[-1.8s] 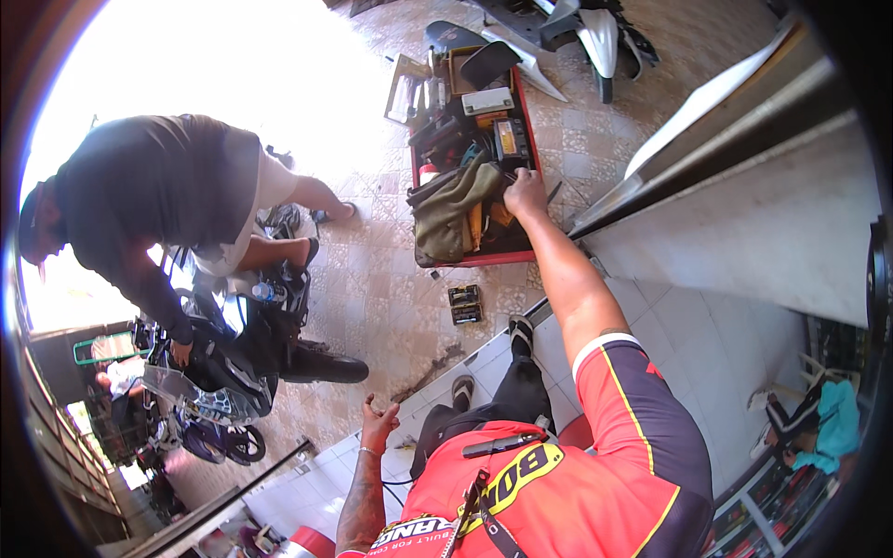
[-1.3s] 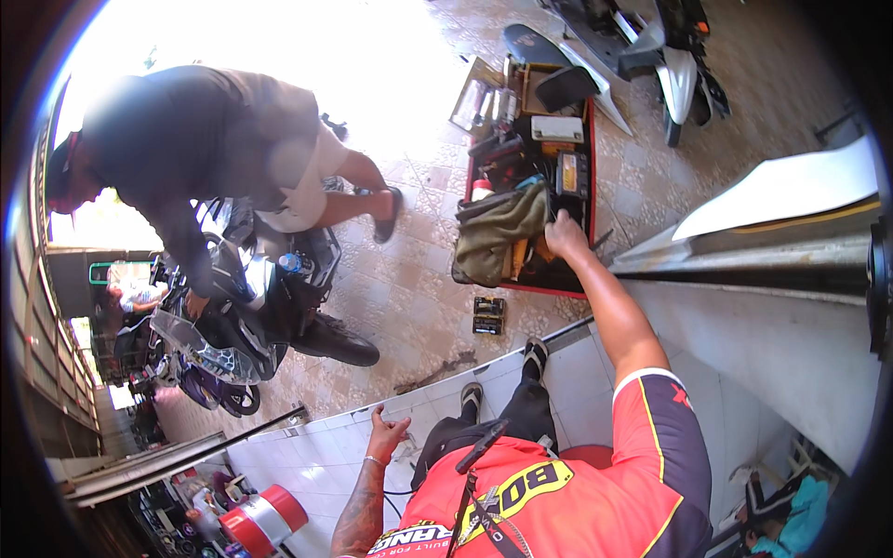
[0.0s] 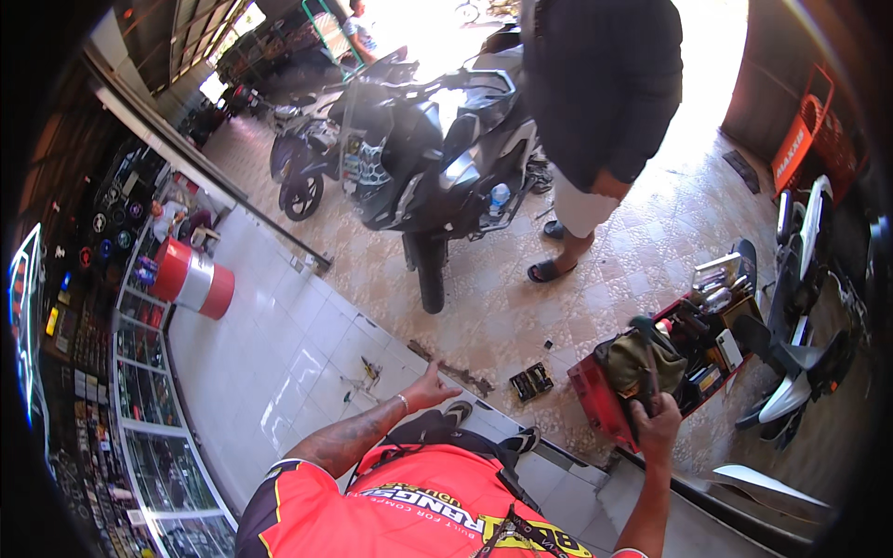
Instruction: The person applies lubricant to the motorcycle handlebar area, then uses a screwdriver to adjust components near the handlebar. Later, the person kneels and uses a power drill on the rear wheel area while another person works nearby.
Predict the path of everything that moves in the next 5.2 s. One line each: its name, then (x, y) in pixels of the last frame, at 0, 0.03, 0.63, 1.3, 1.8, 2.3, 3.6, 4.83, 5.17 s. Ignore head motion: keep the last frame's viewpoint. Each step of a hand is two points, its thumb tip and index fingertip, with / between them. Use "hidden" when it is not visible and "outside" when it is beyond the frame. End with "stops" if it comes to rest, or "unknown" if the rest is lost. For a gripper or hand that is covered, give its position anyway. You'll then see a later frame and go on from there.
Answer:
teal T-handle hex key: (646, 356) (631, 345) (296, 280) (247, 264) (250, 167) (275, 127) (310, 86) (295, 104) (294, 105)
black handlebar lever guard: (647, 395) (638, 384) (320, 306) (264, 286) (274, 228) (289, 169) (337, 97) (322, 99) (322, 100)
left hand: (460, 392)/(441, 362) (459, 388)/(441, 358) (307, 306)/(325, 300) (260, 286)/(270, 281) (265, 226)/(271, 225) (285, 165)/(289, 164) (338, 92)/(345, 92) (318, 101)/(326, 97) (317, 103)/(326, 98)
right hand: (643, 405)/(657, 411) (627, 401)/(643, 406) (317, 321)/(336, 314) (257, 260)/(266, 270) (246, 169)/(252, 175) (274, 127)/(273, 132) (299, 89)/(310, 91) (282, 109)/(284, 105) (282, 107)/(281, 105)

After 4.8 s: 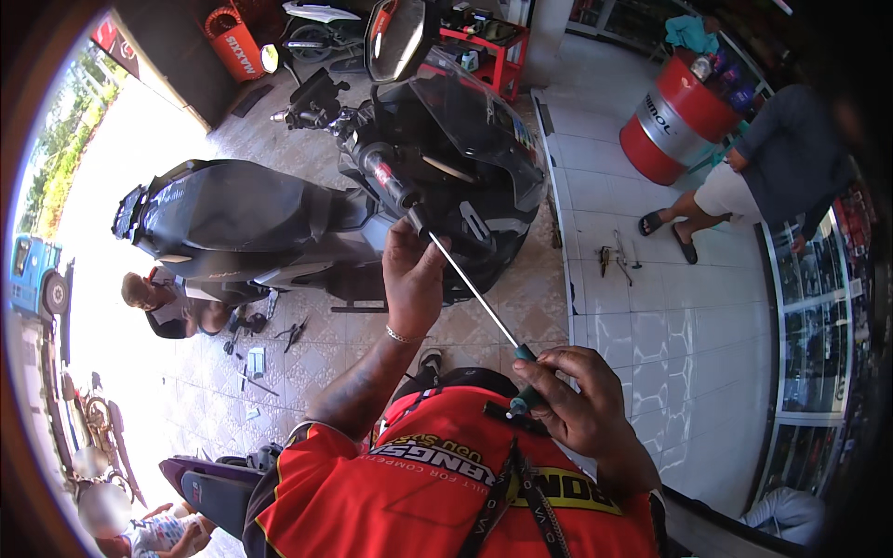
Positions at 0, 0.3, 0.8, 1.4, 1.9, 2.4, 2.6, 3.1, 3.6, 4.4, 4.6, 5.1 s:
teal T-handle hex key: (494, 315) (502, 312) (512, 310) (505, 311) (499, 300) (492, 302) (495, 300) (498, 311) (494, 292) (487, 298) (482, 296) (493, 297)
black handlebar lever guard: (434, 230) (444, 213) (449, 209) (448, 206) (451, 207) (450, 207) (450, 209) (426, 218) (431, 217) (439, 214) stops
left hand: (445, 245)/(426, 220) (449, 248)/(428, 219) (459, 246)/(433, 220) (455, 240)/(432, 217) (450, 237)/(426, 216) (448, 236)/(426, 212) (447, 237)/(426, 213) (422, 238)/(415, 219) (414, 225)/(403, 205) (438, 234)/(419, 212) stops
right hand: (523, 407)/(522, 372) (528, 385)/(540, 356) (553, 382)/(586, 369) (521, 405)/(550, 355) (545, 405)/(573, 337) (540, 385)/(593, 323) (574, 387)/(561, 332) (506, 396)/(522, 335) (502, 354)/(514, 304) (504, 403)/(507, 363) (503, 396)/(514, 354) (557, 365)/(574, 278)

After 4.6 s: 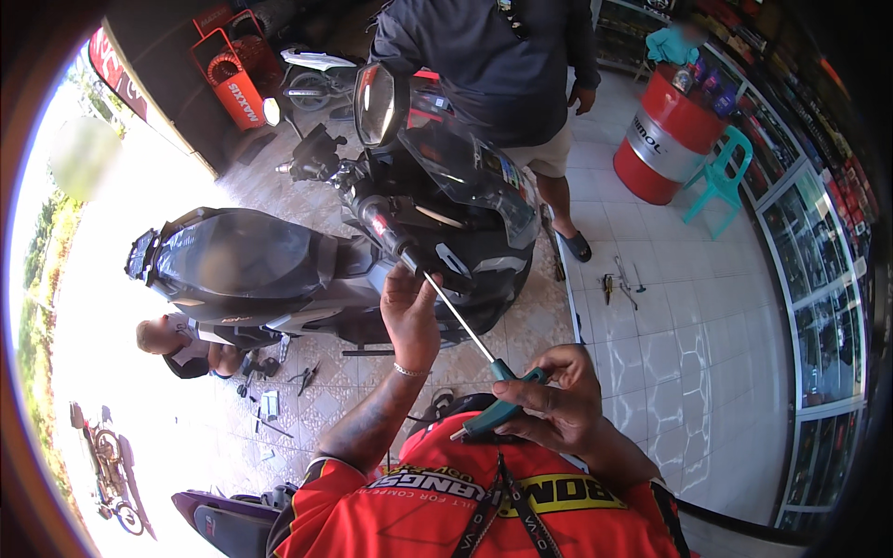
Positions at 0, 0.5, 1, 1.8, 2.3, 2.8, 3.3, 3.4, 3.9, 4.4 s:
right hand: (498, 425)/(504, 385) (543, 392)/(555, 311) (513, 415)/(515, 359) (536, 392)/(536, 323) (527, 404)/(536, 326) (525, 394)/(555, 305) (520, 402)/(534, 350) (518, 400)/(526, 336) (518, 405)/(528, 345) (513, 402)/(531, 378)

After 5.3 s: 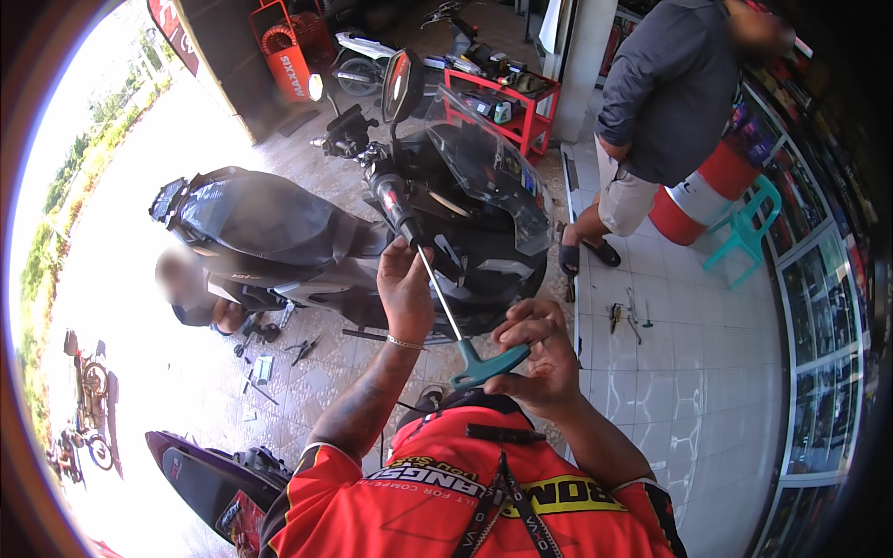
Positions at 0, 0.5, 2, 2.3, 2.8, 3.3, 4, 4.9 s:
right hand: (495, 381)/(516, 322) (470, 392)/(472, 337) (467, 391)/(466, 337) (492, 360)/(527, 284) (476, 383)/(509, 328) (462, 398)/(468, 335) (478, 386)/(504, 332) (503, 349)/(520, 273)

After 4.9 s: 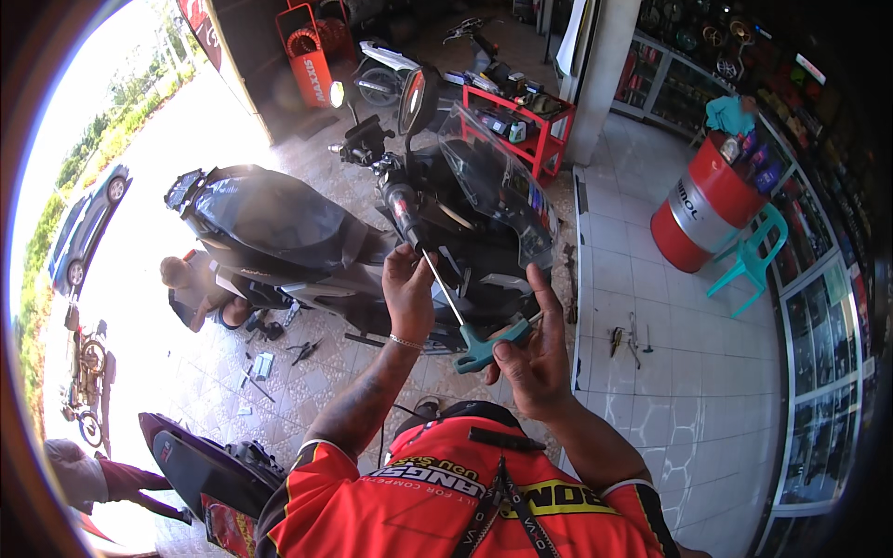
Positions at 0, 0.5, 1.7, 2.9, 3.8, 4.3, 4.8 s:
left hand: (426, 253)/(413, 247) (428, 258)/(412, 249) (436, 255)/(412, 247) (449, 249)/(425, 236) (447, 249)/(425, 234) (441, 248)/(423, 234) (454, 235)/(454, 235)
right hand: (495, 353)/(516, 282) (464, 389)/(457, 354) (449, 385)/(439, 338) (462, 381)/(466, 345) (465, 385)/(462, 350) (461, 387)/(453, 318) (481, 364)/(451, 359)

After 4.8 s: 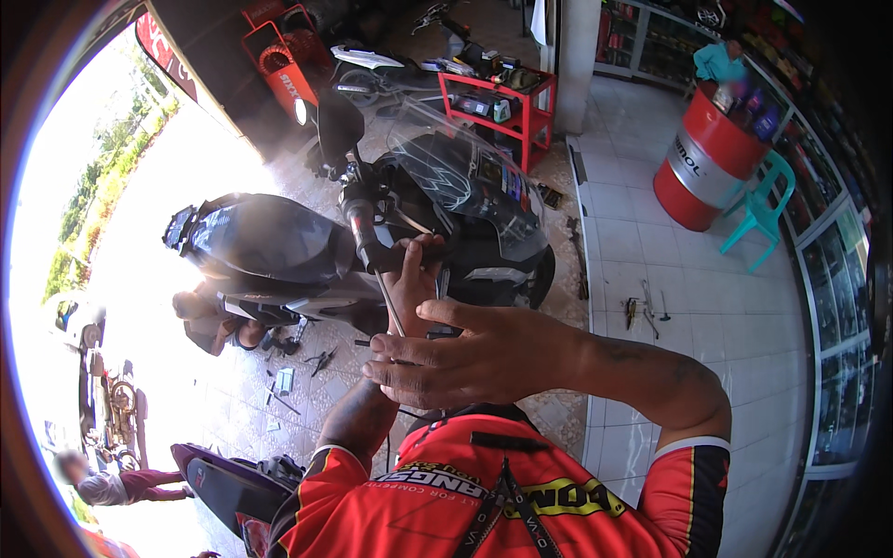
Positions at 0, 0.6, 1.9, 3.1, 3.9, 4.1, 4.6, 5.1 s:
right hand: (434, 387)/(398, 386) (429, 391)/(421, 382) (427, 401)/(426, 387) (427, 378)/(424, 375) (421, 394)/(424, 386) (413, 395)/(422, 391) (419, 396)/(419, 381) (414, 403)/(409, 362)

